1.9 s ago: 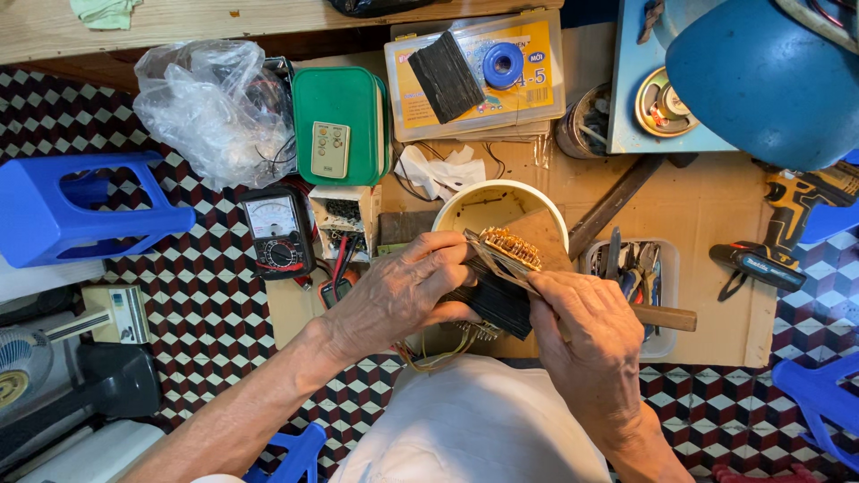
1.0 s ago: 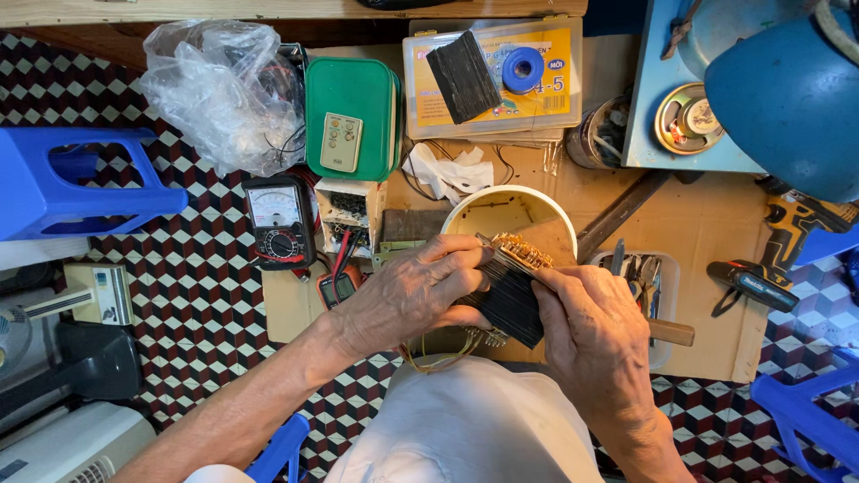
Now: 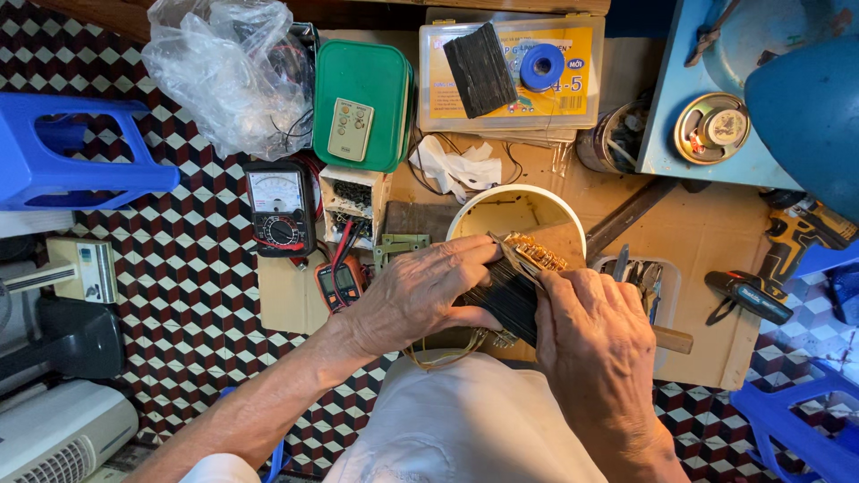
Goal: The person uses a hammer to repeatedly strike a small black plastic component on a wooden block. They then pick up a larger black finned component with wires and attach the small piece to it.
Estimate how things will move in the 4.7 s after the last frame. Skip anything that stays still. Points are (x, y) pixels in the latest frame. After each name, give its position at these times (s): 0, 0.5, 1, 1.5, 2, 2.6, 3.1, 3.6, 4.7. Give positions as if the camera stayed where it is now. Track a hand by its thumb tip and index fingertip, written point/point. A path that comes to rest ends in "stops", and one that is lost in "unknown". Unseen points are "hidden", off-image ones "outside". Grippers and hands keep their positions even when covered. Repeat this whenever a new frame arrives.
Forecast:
black laminated transformer with copper windings: (514, 291) (507, 289) (518, 296) (521, 294) (520, 289) (516, 285) (512, 284) (535, 264) (552, 297)
hammer with wooden handle: (666, 339) (666, 339) (666, 339) (666, 339) (666, 339) (666, 339) (666, 339) (675, 454) outside
left hand: (491, 327)/(479, 275) (491, 329)/(492, 264) (500, 287)/(498, 236) (504, 269)/(500, 245) (498, 259)/(499, 236) (494, 268)/(478, 206) (554, 326)/(457, 232) (544, 312)/(483, 209) (599, 344)/(519, 218)
right hand: (540, 296)/(546, 279) (532, 296)/(541, 284) (577, 323)/(588, 292) (575, 328)/(580, 303) (577, 323)/(578, 293) (667, 339)/(686, 313) (585, 294)/(578, 279) (591, 310)/(591, 294) (662, 426)/(686, 368)

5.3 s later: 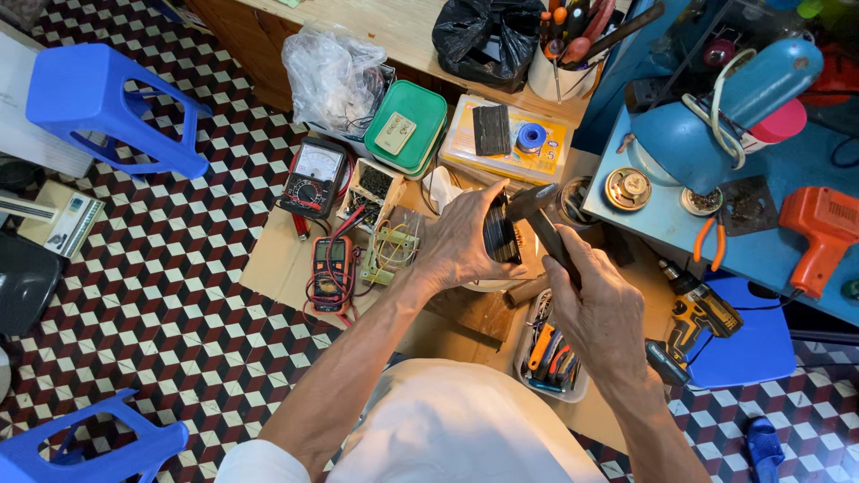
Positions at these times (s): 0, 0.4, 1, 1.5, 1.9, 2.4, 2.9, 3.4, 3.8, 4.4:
hammer with wooden handle: (548, 233) (541, 232) (537, 231) (533, 239) (535, 238) (529, 246) (528, 234) (524, 249) (528, 242) (532, 236)
right hand: (550, 265)/(561, 230) (542, 263)/(553, 230) (539, 262)/(553, 229) (539, 271)/(554, 240) (538, 270)/(554, 239) (536, 277)/(551, 247) (536, 266)/(550, 237) (536, 282)/(547, 254) (536, 273)/(548, 247) (536, 268)/(549, 245)

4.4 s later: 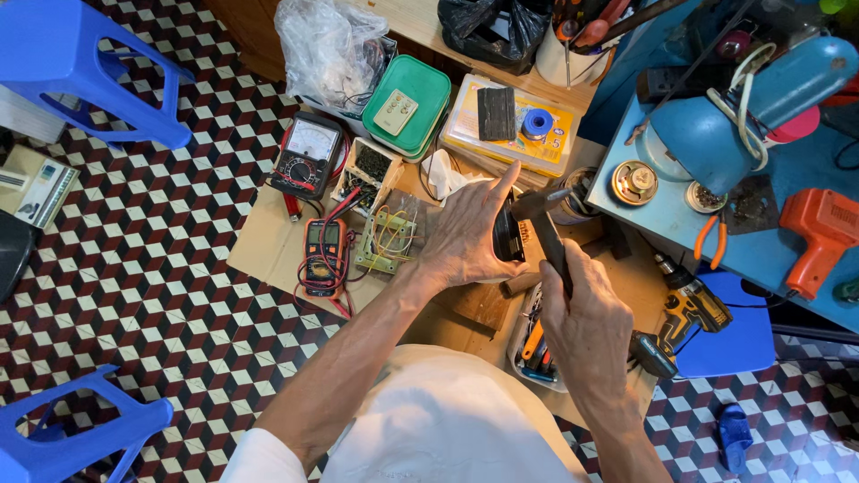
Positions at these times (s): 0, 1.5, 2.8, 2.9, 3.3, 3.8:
hammer with wooden handle: (549, 237) (541, 243) (545, 248) (542, 255) (543, 251) (545, 237)
right hand: (544, 267)/(559, 244) (542, 275)/(557, 254) (542, 276)/(555, 257) (542, 281)/(555, 264) (544, 281)/(556, 263) (540, 265)/(554, 250)

